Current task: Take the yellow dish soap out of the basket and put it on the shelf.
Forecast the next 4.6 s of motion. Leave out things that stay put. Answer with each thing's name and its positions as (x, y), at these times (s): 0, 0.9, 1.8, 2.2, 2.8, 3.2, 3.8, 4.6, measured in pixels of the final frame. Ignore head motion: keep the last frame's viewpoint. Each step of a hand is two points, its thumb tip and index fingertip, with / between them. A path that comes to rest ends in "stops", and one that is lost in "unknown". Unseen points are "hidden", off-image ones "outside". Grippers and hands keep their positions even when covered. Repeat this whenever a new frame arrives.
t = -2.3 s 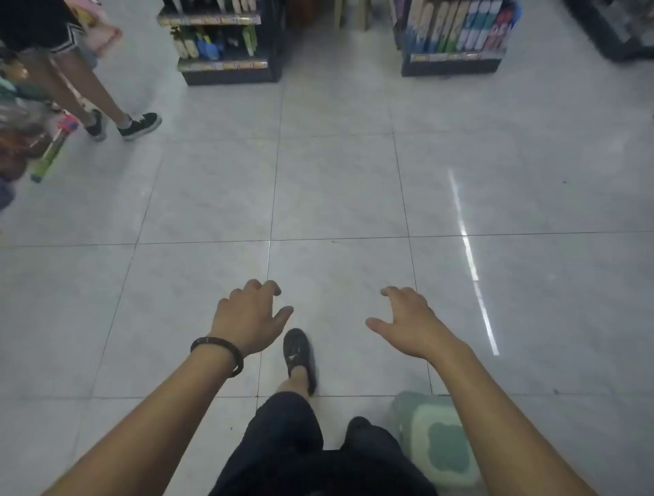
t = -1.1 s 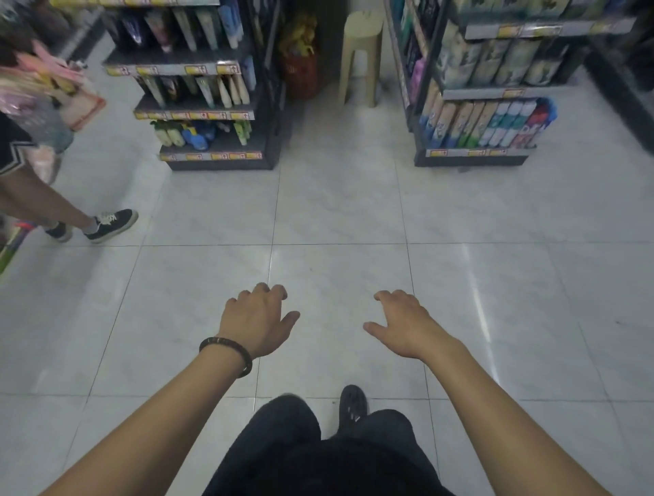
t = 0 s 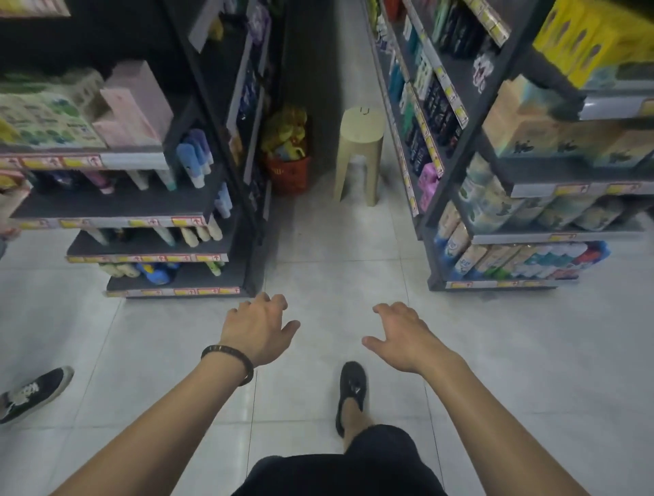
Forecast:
left hand: (299, 319)/(284, 306) (302, 102)/(293, 105) (295, 42)/(288, 49) (281, 44)/(277, 49) (273, 58)/(267, 65) (286, 78)/(280, 86) (292, 120)/(290, 124) (297, 114)/(288, 126)
right hand: (364, 336)/(378, 305) (340, 109)/(347, 104) (324, 50)/(325, 50) (300, 39)/(301, 41) (283, 53)/(284, 61) (291, 74)/(285, 79) (296, 115)/(287, 118) (300, 121)/(287, 119)

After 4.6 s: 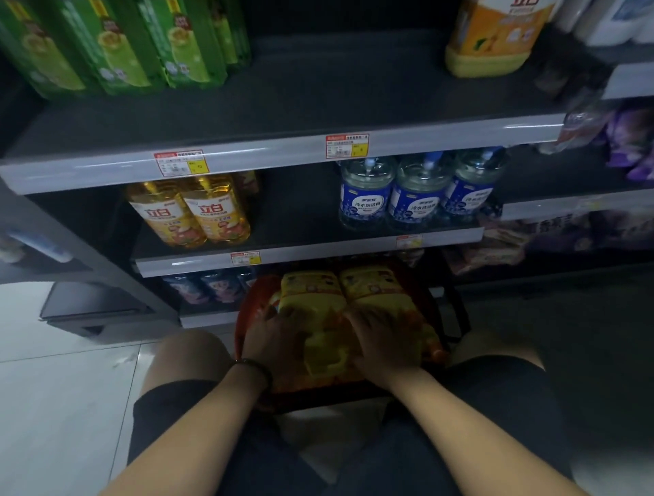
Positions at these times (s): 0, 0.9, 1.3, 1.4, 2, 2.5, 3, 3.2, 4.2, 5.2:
yellow dish soap jug with yellow label: (315, 315) (300, 255) (238, 56) outside hidden outside outside outside stops
left hand: (318, 341)/(310, 319) (250, 180)/(245, 172) (159, 117)/(124, 6) outside unknown
right hand: (347, 352)/(343, 310) (314, 288)/(322, 214) outside unknown

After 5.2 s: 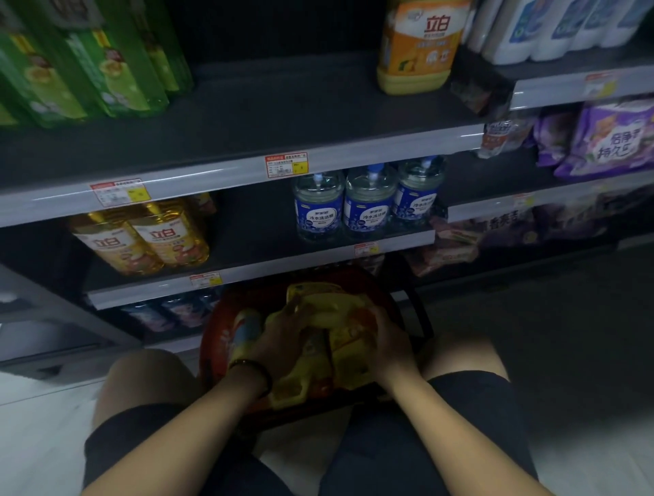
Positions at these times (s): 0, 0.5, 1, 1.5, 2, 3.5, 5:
yellow dish soap jug with yellow label: (332, 319) (302, 314) (192, 207) outside outside outside outside
yellow dish soap jug with yellow label: hidden (329, 468) (329, 468) (329, 468) (329, 468) (329, 468) (361, 342)
left hand: (309, 329)/(313, 304) (267, 292)/(270, 284) (40, 149)/(18, 76) unknown
right hand: (360, 328)/(363, 304) (312, 316)/(323, 277) (207, 221)/(222, 150) unknown

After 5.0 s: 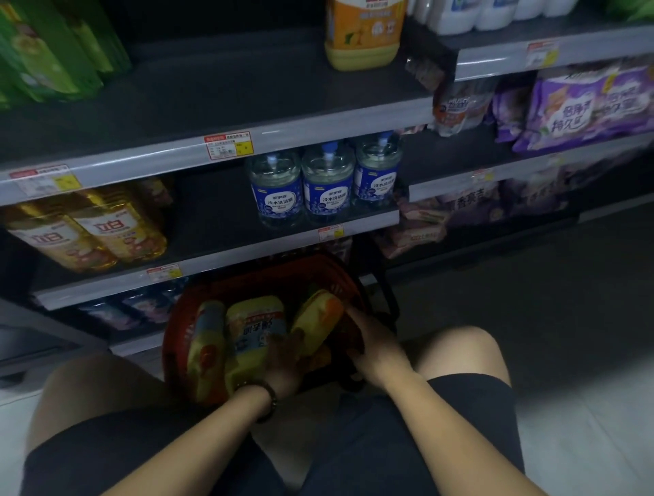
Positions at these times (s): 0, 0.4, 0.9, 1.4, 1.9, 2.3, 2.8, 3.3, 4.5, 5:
yellow dish soap jug with yellow label: (317, 322) (311, 321) (261, 289) outside hidden outside outside outside stops
left hand: (317, 352)/(299, 327) (286, 320)/(276, 298) (201, 240)/(205, 229) outside unknown
right hand: (346, 346)/(344, 300) (324, 333)/(342, 285) (294, 306)/(295, 234) outside unknown

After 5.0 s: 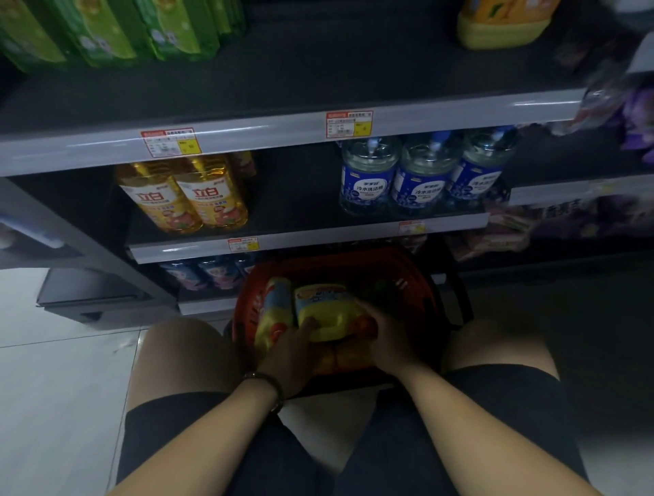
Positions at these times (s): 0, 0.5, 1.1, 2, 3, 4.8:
yellow dish soap jug with blue label: (329, 313) (339, 313) (380, 231) hidden outside hidden
left hand: (320, 350)/(317, 317) (319, 304)/(316, 293) (348, 142)/(343, 152) unknown
right hand: (352, 333)/(352, 296) (345, 319)/(365, 275) (407, 243)/(422, 178) unknown

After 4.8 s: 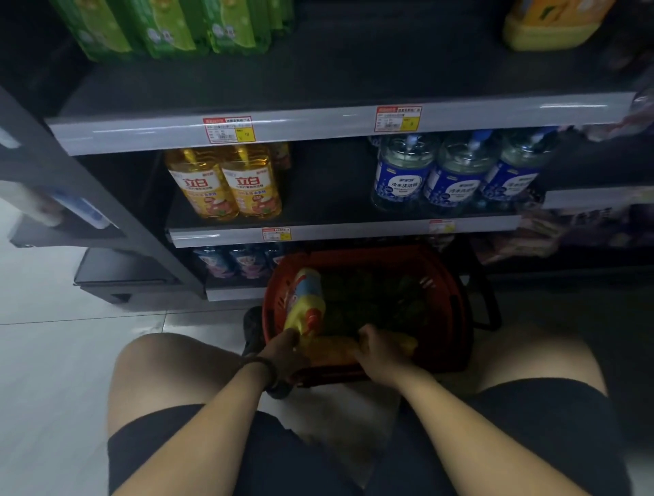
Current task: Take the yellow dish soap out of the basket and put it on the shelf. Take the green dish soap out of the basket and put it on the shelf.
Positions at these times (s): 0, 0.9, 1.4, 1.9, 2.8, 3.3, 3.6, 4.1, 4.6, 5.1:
yellow dish soap jug with blue label: (305, 305) (335, 300) outside hidden outside outside outside hidden hidden hidden
left hand: (305, 359)/(302, 342) (323, 274)/(311, 256) outside unknown
right hand: (352, 347)/(358, 331) (352, 322)/(360, 261) (512, 97)/(527, 10) unknown

